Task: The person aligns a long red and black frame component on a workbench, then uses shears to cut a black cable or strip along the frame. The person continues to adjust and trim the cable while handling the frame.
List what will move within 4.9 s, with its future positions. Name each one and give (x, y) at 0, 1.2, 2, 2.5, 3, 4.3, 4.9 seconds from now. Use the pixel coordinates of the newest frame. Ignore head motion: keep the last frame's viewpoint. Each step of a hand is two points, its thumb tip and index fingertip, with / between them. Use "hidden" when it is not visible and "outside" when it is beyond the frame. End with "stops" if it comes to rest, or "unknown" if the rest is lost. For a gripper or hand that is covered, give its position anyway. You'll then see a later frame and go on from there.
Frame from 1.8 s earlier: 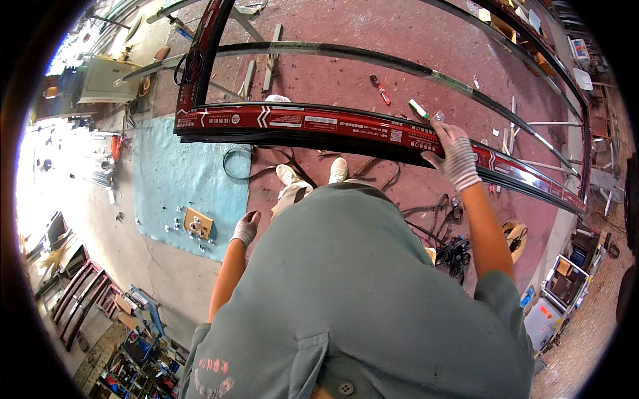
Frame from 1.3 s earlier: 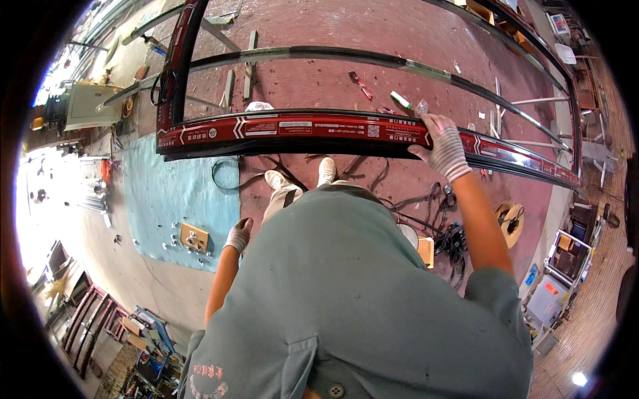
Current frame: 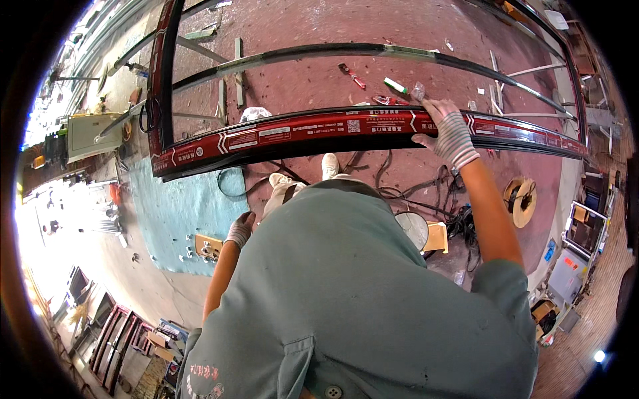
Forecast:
long black rubber strip: (219, 184) (219, 184) (219, 184) (207, 176) (194, 180) (206, 160) (204, 162)
left hand: (252, 214)/(252, 213) (238, 200)/(239, 199) (179, 183)/(166, 169) (171, 191)/(169, 188) (158, 179)/(161, 177) (166, 174)/(168, 173) (167, 173)/(167, 173)
right hand: (416, 138)/(427, 99) (379, 135)/(389, 101) (267, 149)/(267, 110) (274, 149)/(272, 108) (261, 154)/(263, 109) (194, 165)/(195, 128) (176, 171)/(180, 135)

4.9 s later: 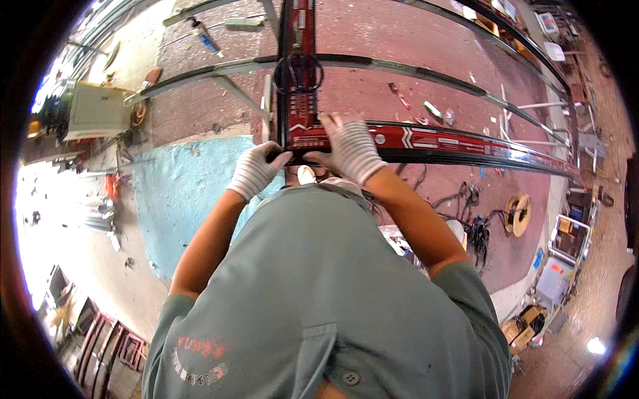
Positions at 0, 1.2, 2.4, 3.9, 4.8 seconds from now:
right hand: (313, 154)/(329, 113) (353, 151)/(367, 114) (341, 152)/(359, 114) (399, 151)/(411, 118) (409, 152)/(420, 118)

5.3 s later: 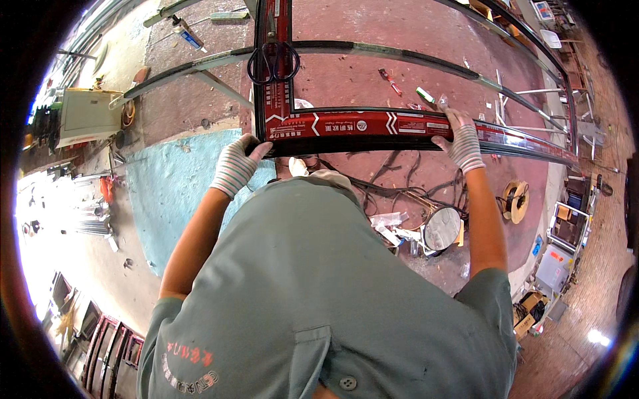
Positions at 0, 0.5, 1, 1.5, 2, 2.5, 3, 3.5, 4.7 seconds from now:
dark-handled shears: (274, 58) (274, 58) (274, 58) (274, 58) (274, 58) (275, 58) (301, 86) (307, 213) (283, 198)
long black rubber strip: (253, 149) (252, 148) (259, 155) (248, 151) (254, 148) (257, 158) (255, 155) (261, 159) (264, 159)
left hand: (268, 145)/(262, 149) (267, 145)/(260, 150) (263, 143)/(256, 147) (261, 142)/(255, 147) (261, 140)/(255, 141) (250, 161)/(251, 159) (256, 155)/(259, 156) (258, 148)/(257, 147) (263, 149)/(270, 147)
right hand: (434, 138)/(444, 107) (410, 138)/(423, 106) (376, 136)/(390, 104) (468, 137)/(485, 118) (396, 119)/(412, 104) (280, 72)/(295, 57) (285, 107)/(300, 100) (301, 207)/(301, 213) (272, 195)/(283, 205)

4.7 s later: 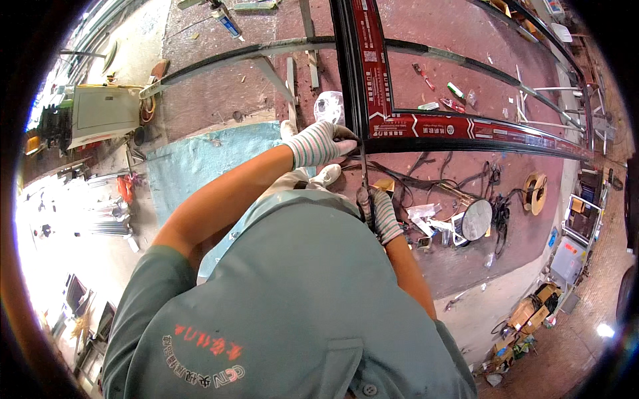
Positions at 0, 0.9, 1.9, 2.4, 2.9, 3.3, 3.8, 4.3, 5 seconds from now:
dark-handled shears: (367, 194) (363, 192) (389, 197) (394, 206) (416, 215) (414, 178) (483, 197) (554, 287) (600, 271)
long black rubber strip: (351, 155) (351, 153) (364, 163) (336, 168) (308, 141) (381, 150) (474, 133) (452, 205) (324, 177)
left hand: (353, 144)/(354, 142) (352, 143)/(353, 141) (350, 160)/(347, 162) (259, 33)/(274, 57) unknown
right hand: (356, 191)/(360, 200) (359, 190)/(356, 199) (364, 201)/(372, 203) (376, 207)/(378, 204) (394, 213)/(402, 208) (371, 181)/(385, 182) (436, 182)/(440, 182) (568, 258)/(556, 270) (603, 262)/(604, 260)

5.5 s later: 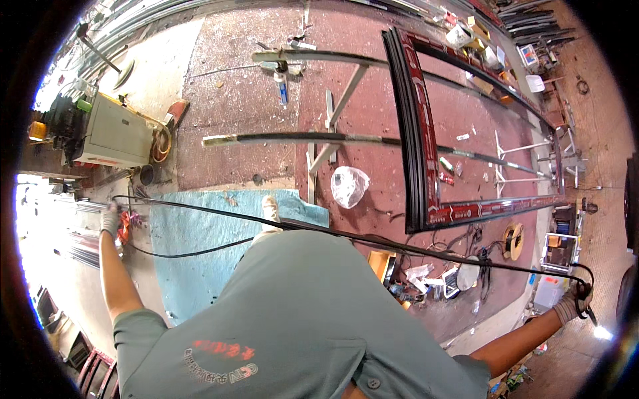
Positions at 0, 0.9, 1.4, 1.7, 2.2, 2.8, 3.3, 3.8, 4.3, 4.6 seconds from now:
dark-handled shears: (585, 301) (347, 92) (386, 219) (379, 259) (386, 282) (414, 281) (429, 275) (447, 275) (463, 265) (469, 263)
long black rubber strip: (344, 235) (327, 188) (352, 146) (329, 155) (295, 168) stops
black rubber seal strip: (439, 226) (439, 226) (439, 226) (439, 226) (439, 226) (430, 227) (451, 234) (449, 224) (463, 232) (470, 230)
left hand: (114, 210)/(118, 215) (234, 209)/(232, 210) (305, 154)/(317, 132) (310, 146)/(307, 143) (350, 186)/(360, 178) (418, 226)/(406, 218) (447, 250)/(436, 249) (441, 241)/(442, 238) (454, 236)/(458, 231) (460, 234)/(461, 228)
right hand: (593, 270)/(591, 266) (328, 94)/(335, 93) (367, 218)/(372, 222) (364, 251)/(369, 250) (371, 273)/(377, 278) (415, 276)/(410, 281) (432, 270)/(425, 269) (442, 271)/(438, 273) (459, 267)/(454, 268) (467, 266)/(460, 268)

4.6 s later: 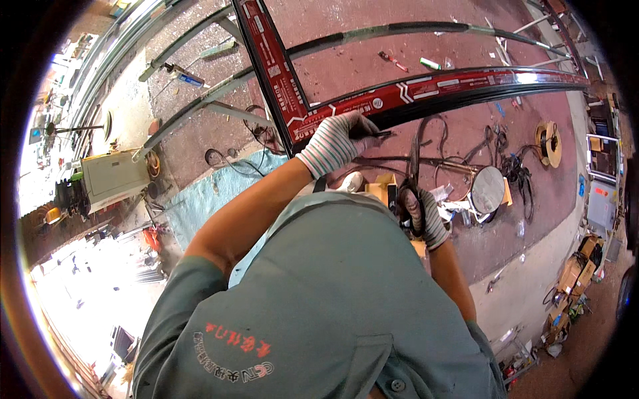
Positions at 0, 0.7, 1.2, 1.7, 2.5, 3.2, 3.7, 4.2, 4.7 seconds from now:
dark-handled shears: (412, 188) (402, 187) (396, 211) (386, 214) (385, 216) (385, 215) (383, 212) (383, 211) (387, 216)
black rubber seal strip: (380, 135) (349, 130) (332, 145) (332, 146) (335, 138) (334, 142) (332, 142) stops
left hand: (374, 145)/(372, 135) (351, 149)/(357, 140) (345, 142)/(344, 145) (348, 149)/(350, 138) (348, 145)/(353, 140) (350, 148)/(354, 143) (347, 146)/(356, 146) stops
right hand: (403, 195)/(402, 197) (397, 202)/(393, 205) (383, 223)/(388, 219) (376, 224)/(387, 229) (377, 231)/(386, 231) (379, 233)/(388, 232) (371, 220)/(392, 236) (374, 217)/(392, 238) (374, 226)/(396, 243)

